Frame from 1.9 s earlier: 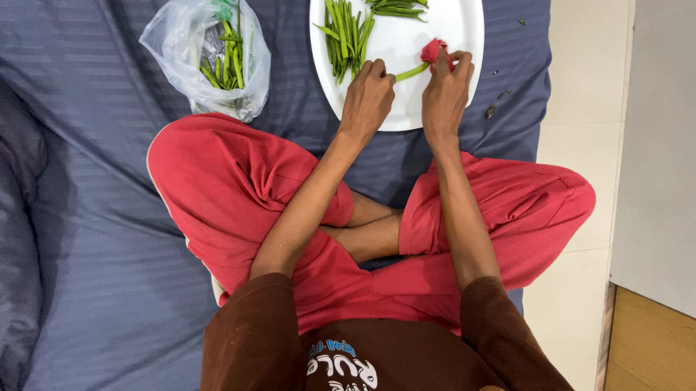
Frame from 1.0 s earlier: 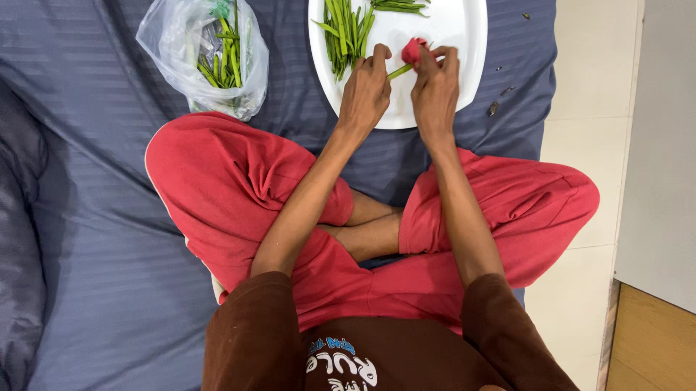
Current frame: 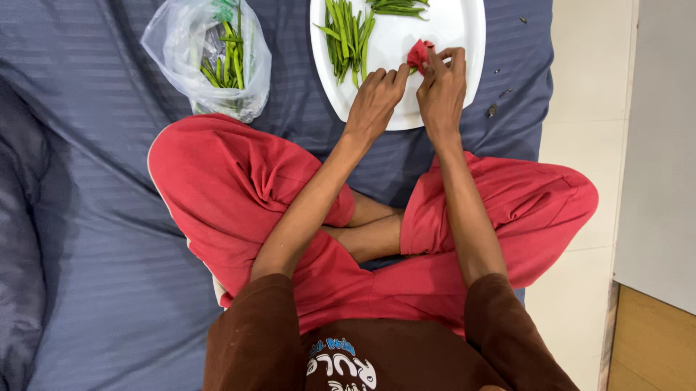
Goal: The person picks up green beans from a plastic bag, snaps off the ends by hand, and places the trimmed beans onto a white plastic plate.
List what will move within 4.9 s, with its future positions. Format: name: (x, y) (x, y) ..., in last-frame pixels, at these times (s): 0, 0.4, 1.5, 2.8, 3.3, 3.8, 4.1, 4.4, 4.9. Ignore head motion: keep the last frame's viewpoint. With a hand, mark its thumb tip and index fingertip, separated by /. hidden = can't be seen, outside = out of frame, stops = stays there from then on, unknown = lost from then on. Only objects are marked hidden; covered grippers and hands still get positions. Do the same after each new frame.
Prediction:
red cloth: (420, 55) (445, 53) (403, 72) (413, 65) (446, 63) (416, 78) (439, 71) (442, 72) (432, 68)
green bean: (412, 72) (427, 70) (407, 70) (405, 80) (416, 82) (406, 89) (416, 86) (354, 57) (349, 54)
left hand: (385, 92)/(401, 73) (402, 103)/(411, 89) (396, 85)/(393, 86) (393, 87)/(391, 91) (386, 98)/(391, 92) (391, 101)/(392, 101) (387, 100)/(391, 97) (360, 56)/(356, 58) (352, 46)/(347, 43)
right hand: (431, 67)/(427, 51) (451, 60)/(455, 44) (407, 82)/(408, 66) (420, 79)/(418, 65) (449, 73)/(457, 56) (425, 89)/(424, 76) (445, 78)/(452, 66) (446, 78)/(454, 66) (436, 76)/(443, 62)

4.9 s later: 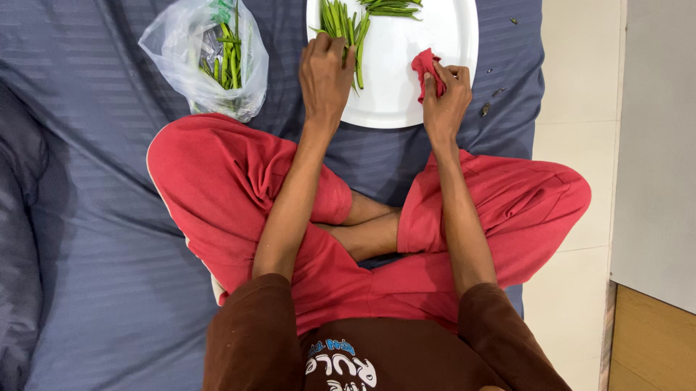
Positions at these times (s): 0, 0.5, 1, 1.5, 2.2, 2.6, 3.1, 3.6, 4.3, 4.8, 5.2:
red cloth: (425, 68) (421, 68) (422, 70) (443, 59) (411, 53) (413, 59) (409, 63) (410, 67) (435, 60) (433, 58) (396, 64)
green bean: hidden hidden (221, 25) (394, 70) (395, 75) (394, 77) (394, 79) (394, 83) (390, 69) (401, 76) (389, 77)
left hand: (347, 47)/(342, 43) (220, 65)/(216, 59) (233, 30)/(227, 21) (381, 83)/(387, 65) (371, 91)/(375, 80) (377, 86)/(377, 85) (380, 87)/(381, 86) (379, 88)/(379, 87) (397, 93)/(399, 76) (388, 84)/(388, 74) (380, 87)/(381, 82)
right hand: (429, 75)/(436, 62) (425, 77)/(432, 61) (425, 77)/(432, 62) (445, 67)/(454, 52) (413, 64)/(416, 56) (414, 72)/(418, 63) (418, 72)/(416, 63) (413, 77)/(417, 65) (436, 69)/(443, 55) (434, 67)/(441, 52) (402, 76)/(402, 61)

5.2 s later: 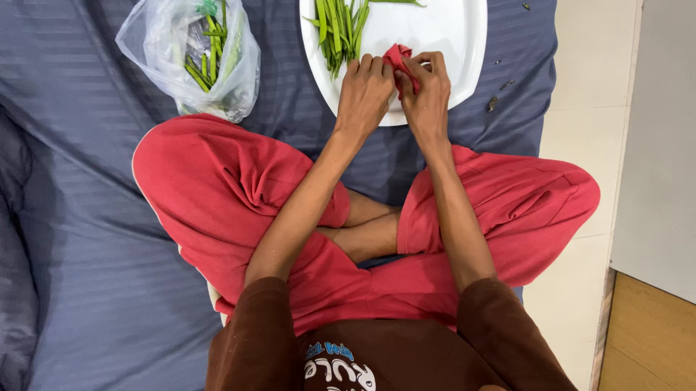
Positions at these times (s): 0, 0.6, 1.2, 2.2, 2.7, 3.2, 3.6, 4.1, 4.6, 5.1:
red cloth: (399, 60) (434, 57) (432, 57) (427, 60) stops
green bean: (391, 73) (356, 51) hidden hidden hidden hidden hidden hidden hidden hidden
green bean: hidden hidden hidden hidden hidden hidden (180, 15) (202, 21) (206, 11) (207, 2)
clear plastic bag of green beans: (196, 56) (196, 56) (196, 56) (203, 50) (195, 29) stops
left hand: (382, 84)/(383, 79) (359, 44)/(352, 50) (226, 29)/(225, 10) (205, 89)/(186, 54) (203, 57)/(196, 42) (200, 43)/(184, 33) (185, 23)/(179, 27) (181, 26)/(181, 8) (190, 19)/(174, 7) (203, 22)/outside
right hand: (405, 73)/(405, 56) (433, 66)/(443, 51) (432, 67)/(442, 50) (428, 73)/(436, 54) (425, 73)/(434, 53) stops

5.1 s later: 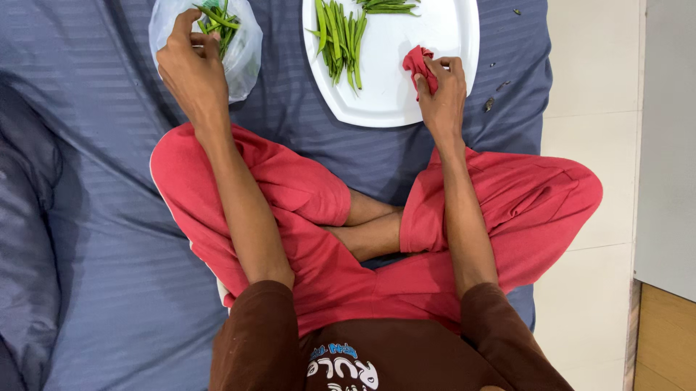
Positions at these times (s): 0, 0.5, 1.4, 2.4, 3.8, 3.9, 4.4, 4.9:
red cloth: (419, 64) (417, 65) (451, 51) (420, 57) (376, 61) (375, 66) (425, 46) (383, 69)
green bean: (216, 17) (225, 28) (412, 80) (401, 81) (392, 74) (392, 73) (393, 72) (403, 68)
left hand: (213, 35)/(199, 15) (228, 11)/(215, 2) (402, 86)/(403, 59) (385, 90)/(384, 87) (368, 89)/(374, 85) (369, 87)/(374, 85) (366, 93)/(372, 85) (366, 91)/(371, 79)
right hand: (418, 76)/(427, 56) (418, 77)/(425, 58) (452, 62)/(464, 44) (422, 65)/(427, 51) (390, 84)/(382, 63) (383, 91)/(379, 64) (428, 65)/(428, 42) (391, 91)/(387, 70)

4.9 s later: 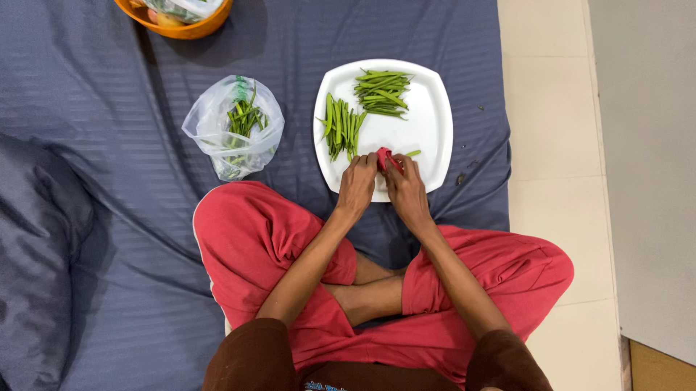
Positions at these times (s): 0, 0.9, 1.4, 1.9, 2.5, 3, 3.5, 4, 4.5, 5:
red cloth: (384, 159) (405, 152) (401, 143) (435, 142) (433, 133) (387, 154) (410, 141) (386, 155) (398, 147) (396, 155)
left hand: (368, 172)/(373, 164) (367, 178)/(373, 170) (369, 178)/(373, 170) (382, 176)/(379, 175) (390, 165)/(397, 153) (376, 169)/(377, 162) (380, 165)/(377, 165) (378, 176)/(379, 172) (380, 172)/(384, 169) (378, 172)/(379, 165)
right hand: (390, 176)/(387, 159) (408, 163)/(411, 148) (408, 157)/(406, 142) (437, 150)/(444, 140) (435, 142)/(440, 132) (389, 174)/(390, 157) (417, 154)/(416, 147) (395, 173)/(389, 154) (411, 165)/(404, 143) (408, 174)/(398, 152)

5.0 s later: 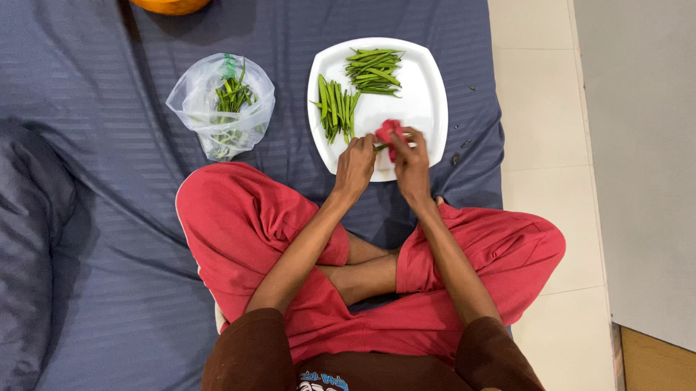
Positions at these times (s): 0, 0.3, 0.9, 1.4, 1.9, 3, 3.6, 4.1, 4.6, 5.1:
red cloth: (389, 134) (384, 135) (425, 116) (379, 132) (422, 112) (422, 121) (391, 135) (423, 123) (386, 137) (425, 116)
green bean: (384, 146) (398, 139) (399, 137) (395, 129) (396, 133) (397, 143) (387, 148) (398, 144) stops
right hand: (402, 153)/(391, 130) (392, 157)/(381, 134) (425, 132)/(425, 113) (388, 154)/(381, 132) (424, 127)/(423, 111) (424, 133)/(428, 120) (398, 150)/(395, 136) (425, 134)/(429, 122) (392, 150)/(390, 138) (426, 126)/(430, 114)

